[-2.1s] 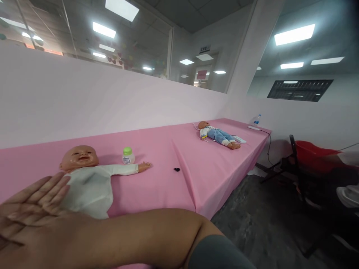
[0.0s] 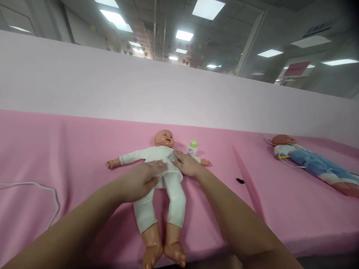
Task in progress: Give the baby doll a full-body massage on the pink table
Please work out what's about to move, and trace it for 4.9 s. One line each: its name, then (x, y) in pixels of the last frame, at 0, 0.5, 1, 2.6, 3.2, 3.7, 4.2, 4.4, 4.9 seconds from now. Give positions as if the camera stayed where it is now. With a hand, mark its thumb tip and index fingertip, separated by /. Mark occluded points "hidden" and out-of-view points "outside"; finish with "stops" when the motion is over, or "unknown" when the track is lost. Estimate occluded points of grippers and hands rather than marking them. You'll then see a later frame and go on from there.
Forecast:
baby doll in white outfit: (161, 170) (161, 169) (160, 169) (151, 164) (154, 164) (156, 164) (158, 166) stops
left hand: (157, 176)/(167, 167) (161, 159)/(162, 151) (153, 154)/(153, 147) (151, 151)/(151, 144) (152, 151)/(152, 145) unknown
right hand: (172, 159)/(173, 150) (173, 164)/(172, 152) (162, 180)/(156, 170) (171, 154)/(173, 146) (157, 167)/(156, 158) (171, 151)/(174, 147) (171, 153)/(174, 148) (170, 156)/(173, 149) (164, 165)/(161, 157)

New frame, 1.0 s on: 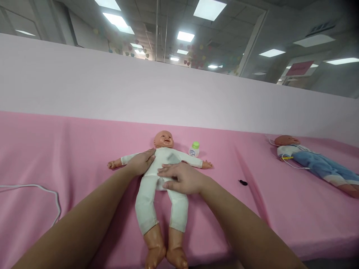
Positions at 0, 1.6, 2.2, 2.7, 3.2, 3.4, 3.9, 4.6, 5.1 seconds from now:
baby doll in white outfit: (162, 171) (152, 166) (155, 166) (158, 166) (159, 167) (157, 167) (157, 169) (157, 167) (160, 168)
right hand: (164, 183)/(157, 172) (173, 155)/(174, 148) (159, 169)/(157, 159) (173, 153)/(175, 149) (172, 155)/(175, 149) (172, 157)/(174, 150) (166, 167)/(162, 159) (166, 157)/(170, 149) (193, 164)/(195, 161)

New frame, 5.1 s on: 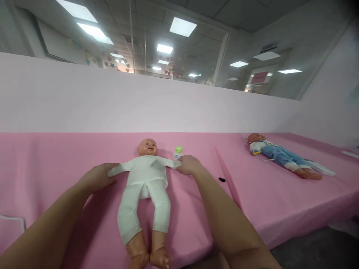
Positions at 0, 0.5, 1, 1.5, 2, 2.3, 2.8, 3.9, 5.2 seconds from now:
right hand: (177, 170)/(179, 166) (188, 173)/(187, 170) (187, 159)/(186, 155) (184, 162)/(183, 160) (186, 160)/(187, 160) (184, 165)/(186, 162) (184, 161)/(184, 161) (186, 165)/(185, 162) (186, 158)/(185, 161)

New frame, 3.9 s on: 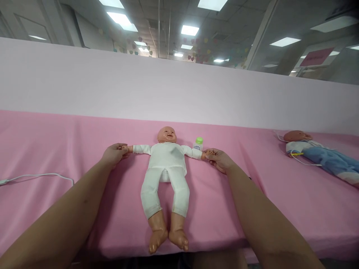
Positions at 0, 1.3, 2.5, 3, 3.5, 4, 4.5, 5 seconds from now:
left hand: (130, 149)/(128, 146) (127, 146)/(127, 147) (129, 149)/(128, 145) (125, 147)/(127, 147) (128, 145)/(128, 143) (142, 141)/(141, 141) (155, 157)/(164, 154) (152, 151)/(153, 145)
right hand: (206, 156)/(205, 152) (207, 148)/(205, 152) (207, 155)/(204, 153) (207, 151)/(205, 154) unknown

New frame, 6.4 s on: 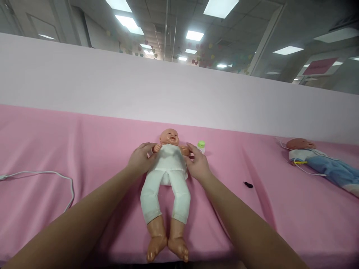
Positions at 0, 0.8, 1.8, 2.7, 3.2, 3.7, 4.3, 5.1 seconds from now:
left hand: (157, 153)/(159, 147) (147, 147)/(146, 143) (137, 147)/(136, 146) (157, 160)/(162, 157) (140, 144)/(140, 145) (137, 142)/(137, 144) (157, 163)/(164, 156) (132, 145)/(130, 144)
right hand: (186, 157)/(186, 144) (197, 150)/(202, 142) (207, 153)/(207, 152) (181, 167)/(173, 164) (202, 151)/(205, 147) unknown

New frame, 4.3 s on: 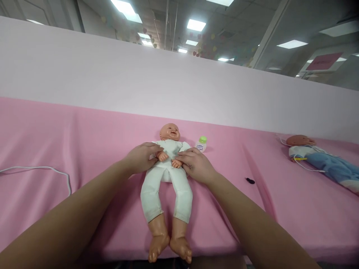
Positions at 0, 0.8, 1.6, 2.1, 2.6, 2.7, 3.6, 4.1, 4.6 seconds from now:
left hand: (157, 159)/(164, 151) (131, 140)/(129, 139) (161, 157)/(165, 150) (131, 137)/(132, 138) (146, 139)/(143, 138) (158, 147)/(158, 142) (136, 137)/(136, 139) (150, 141)/(147, 141) (160, 153)/(163, 149)
right hand: (183, 163)/(173, 159) (207, 151)/(212, 149) (186, 164)/(176, 158) (207, 148)/(208, 147) (198, 147)/(202, 139) (189, 155)/(186, 147) (205, 151)/(208, 147) (198, 148)/(205, 139) (186, 162)/(178, 155)

